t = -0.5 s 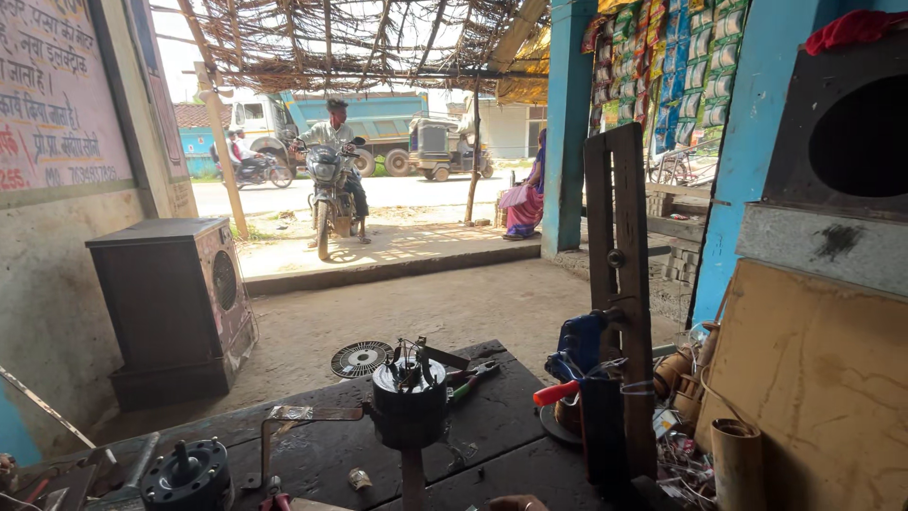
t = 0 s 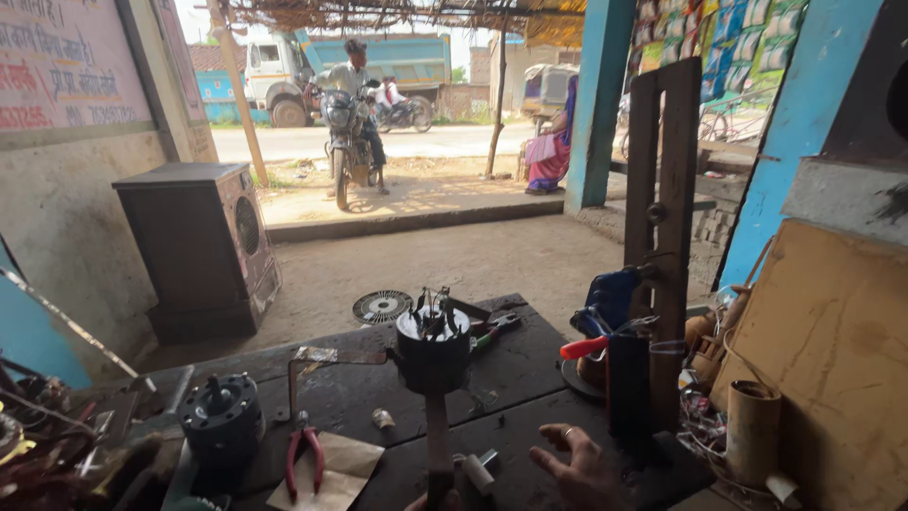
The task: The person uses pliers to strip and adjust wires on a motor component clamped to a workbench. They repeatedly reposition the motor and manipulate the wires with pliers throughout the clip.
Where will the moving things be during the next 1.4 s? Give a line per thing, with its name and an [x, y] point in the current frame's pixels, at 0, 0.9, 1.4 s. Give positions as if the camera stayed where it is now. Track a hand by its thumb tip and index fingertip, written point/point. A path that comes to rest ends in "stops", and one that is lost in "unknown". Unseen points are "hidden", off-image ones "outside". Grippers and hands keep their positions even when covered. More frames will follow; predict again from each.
small grey cylindrical capacitor with wires and connector: [478, 473] [478, 471] [544, 463]
left hand: [456, 473]/[458, 498] [456, 503]/outside outside
right hand: [534, 451]/[546, 433] [474, 481]/[481, 444] [538, 473]/[542, 437]

